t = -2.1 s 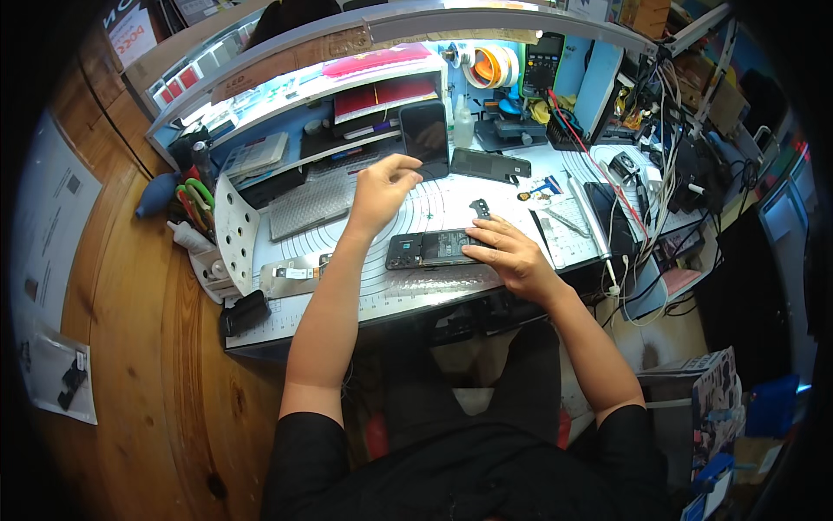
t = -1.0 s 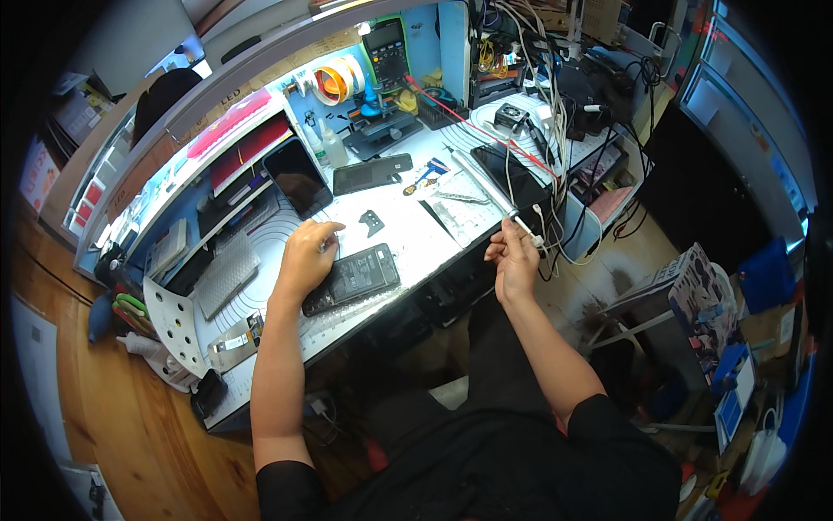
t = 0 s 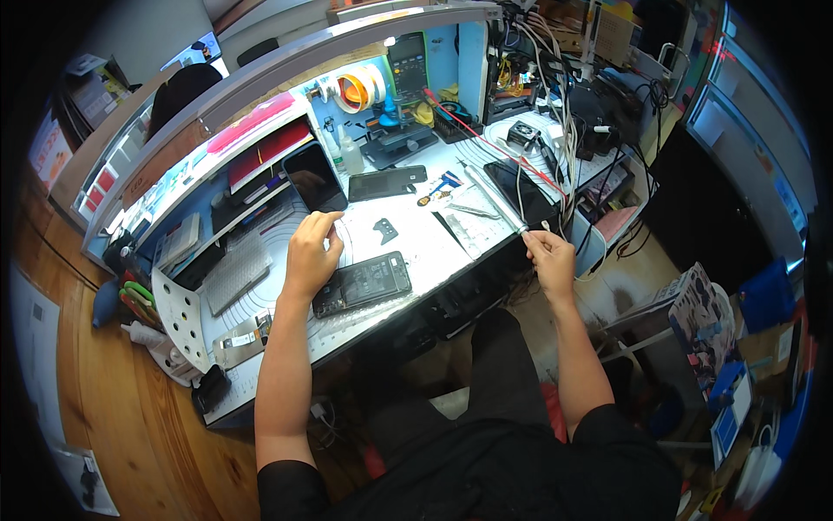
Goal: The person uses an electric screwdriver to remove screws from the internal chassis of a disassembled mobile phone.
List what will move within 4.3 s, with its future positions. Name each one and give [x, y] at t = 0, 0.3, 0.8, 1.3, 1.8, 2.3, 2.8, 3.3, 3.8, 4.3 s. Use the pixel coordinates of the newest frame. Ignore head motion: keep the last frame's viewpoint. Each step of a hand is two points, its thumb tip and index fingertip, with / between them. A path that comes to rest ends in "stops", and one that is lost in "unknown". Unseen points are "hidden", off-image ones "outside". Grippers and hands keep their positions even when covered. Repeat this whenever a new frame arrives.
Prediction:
silver electric screwdriver: [493, 197] [493, 197] [493, 197] [497, 198] [469, 182] [443, 156] [407, 140] [370, 138] [369, 137] [359, 140]
left hand: [333, 236]/[340, 217] [333, 236]/[340, 217] [332, 232]/[338, 210] [327, 224]/[319, 198] [330, 224]/[322, 198] [336, 225]/[326, 196] [349, 233]/[342, 198] stops
right hand: [527, 236]/[525, 239] [528, 238]/[525, 241] [524, 249]/[529, 250] [516, 224]/[528, 219] [480, 155]/[488, 144] [446, 145]/[427, 135] [419, 140]/[391, 128] [388, 127]/[352, 118] [384, 125]/[348, 116] [367, 136]/[339, 124]

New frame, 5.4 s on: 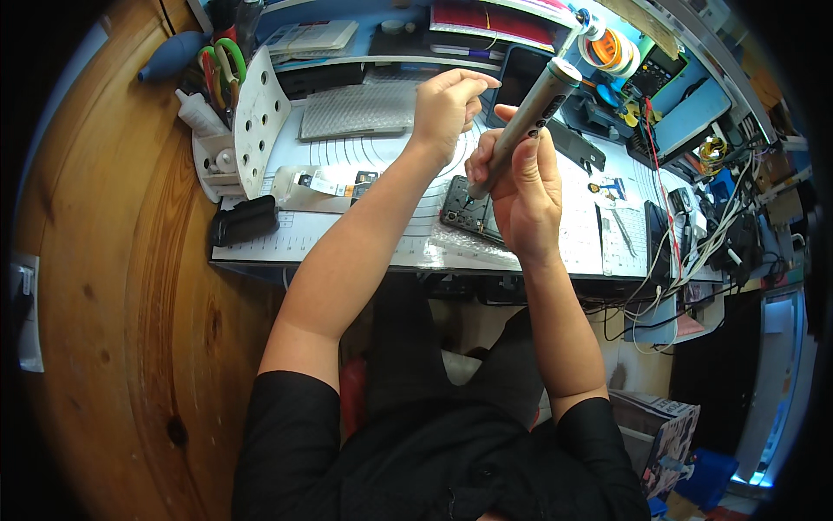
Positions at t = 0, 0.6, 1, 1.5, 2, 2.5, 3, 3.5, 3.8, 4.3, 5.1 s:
silver electric screwdriver: [525, 122] [520, 122] [517, 122] [534, 122] [631, 122] [638, 124] [632, 122] [628, 121] [567, 127] [523, 125] [517, 126]
left hand: [480, 81]/[494, 84] [480, 81]/[493, 84] [481, 82]/[494, 85] [481, 84]/[495, 88] [532, 176]/[537, 169] [533, 181]/[532, 174] [533, 184]/[531, 176] [528, 175]/[534, 163] [497, 104]/[509, 99] [483, 93]/[496, 88] unknown
right hand: [537, 140]/[496, 111] [531, 138]/[491, 111] [525, 141]/[488, 114] [543, 140]/[507, 108] [655, 134]/[625, 94] [662, 138]/[633, 94] [653, 135]/[623, 95] [647, 137]/[618, 94] [582, 140]/[548, 104] [532, 143]/[494, 115] [521, 145]/[487, 120]

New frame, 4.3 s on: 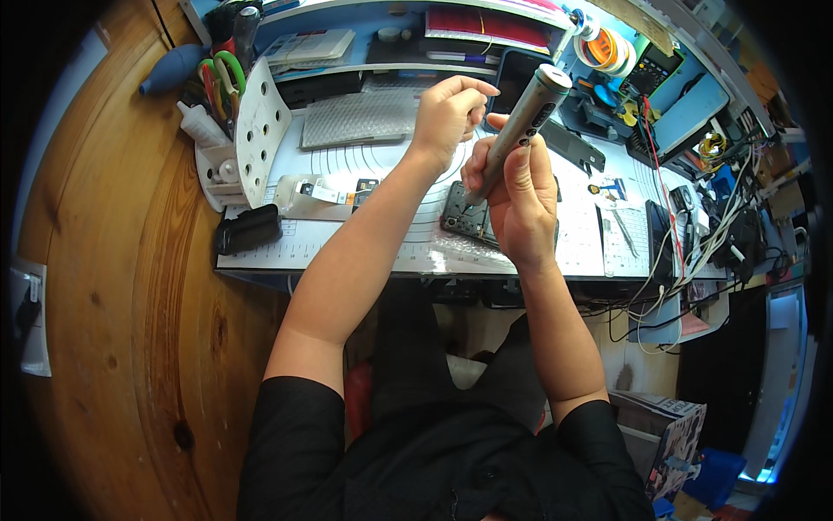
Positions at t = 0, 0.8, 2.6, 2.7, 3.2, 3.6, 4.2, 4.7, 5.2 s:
silver electric screwdriver: [518, 129] [512, 130] [579, 124] [571, 122] [590, 120] [592, 119] [593, 122] [542, 152] [528, 149]
right hand: [528, 147]/[489, 120] [516, 150]/[483, 126] [582, 125]/[571, 109] [573, 124]/[563, 109] [593, 124]/[583, 105] [596, 125]/[584, 104] [597, 128]/[586, 105] [542, 172]/[519, 140] [525, 171]/[500, 142]

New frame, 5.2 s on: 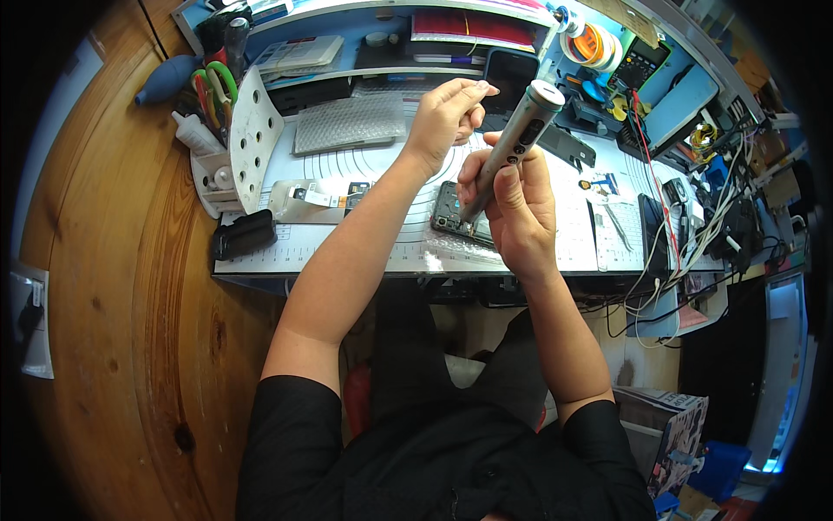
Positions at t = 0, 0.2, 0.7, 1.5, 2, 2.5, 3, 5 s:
silver electric screwdriver: [512, 146] [510, 147] [503, 150] [503, 152] [504, 150] [556, 136] [542, 145] [460, 219]
small black plastic phone cover plate: [537, 185] [537, 185] [537, 185] [537, 185] [537, 185] [537, 185] [526, 158] [455, 197]
right hand: [509, 168]/[485, 140] [508, 168]/[483, 141] [499, 172]/[479, 143] [499, 176]/[477, 147] [502, 170]/[479, 143] [536, 163]/[548, 165] [534, 177]/[545, 167] [462, 234]/[474, 211]

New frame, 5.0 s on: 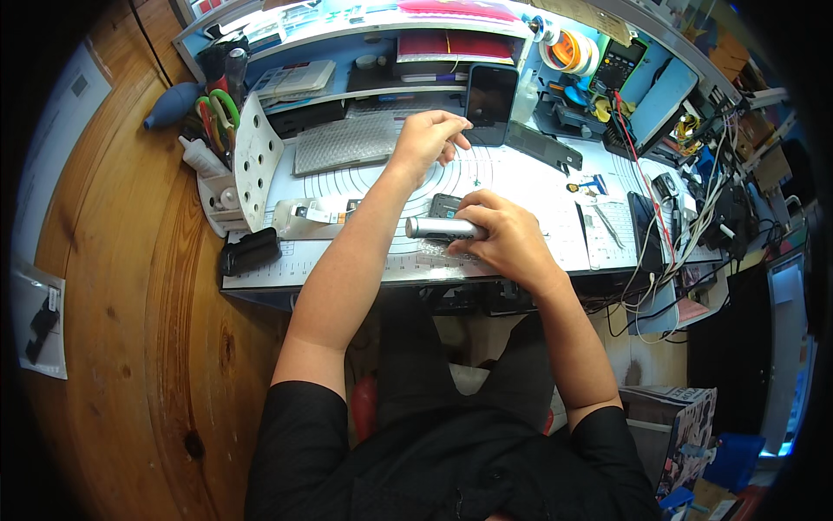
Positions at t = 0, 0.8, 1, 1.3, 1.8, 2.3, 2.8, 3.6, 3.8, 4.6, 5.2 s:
silver electric screwdriver: [453, 229] [639, 202] [632, 189] [606, 210] [596, 211] stops
left hand: [463, 122]/[469, 127] [449, 108]/[452, 106] [445, 130]/[448, 121] [442, 235]/[452, 217] [441, 241]/[452, 222] [440, 240]/[455, 223] [439, 248]/[453, 227] [436, 254]/[450, 229] [428, 253]/[443, 218] [444, 166]/[467, 142] [454, 166]/[482, 151]
right hand: [456, 243]/[466, 220] [613, 185]/[608, 208] [629, 190]/[610, 191] [625, 200]/[594, 196] [610, 196]/[579, 203] stops

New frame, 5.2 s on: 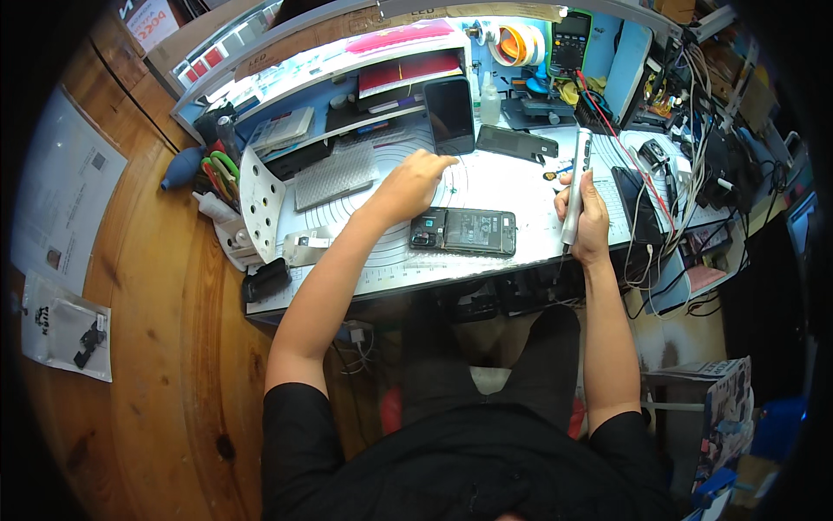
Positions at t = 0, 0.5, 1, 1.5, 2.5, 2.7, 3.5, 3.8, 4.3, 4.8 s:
silver electric screwdriver: [577, 188] [563, 177] [526, 154] [516, 151] [472, 152] [466, 150] [448, 154] [453, 153] [471, 141] [481, 134]
left hand: [432, 179]/[454, 160] [436, 194]/[445, 160] [436, 193]/[448, 160] [437, 191]/[448, 161] [434, 215]/[457, 192] [432, 217]/[455, 195] [437, 235]/[448, 195] [438, 237]/[448, 196] [439, 234]/[452, 185] [428, 190]/[430, 172]
right hand: [592, 174]/[562, 180] [587, 167]/[560, 158] [538, 148]/[520, 136] [522, 147]/[506, 134] [453, 165]/[459, 156] [448, 167]/[454, 157] [434, 168]/[439, 166] [438, 168]/[441, 165] [466, 148]/[463, 144] [476, 139]/[480, 128]

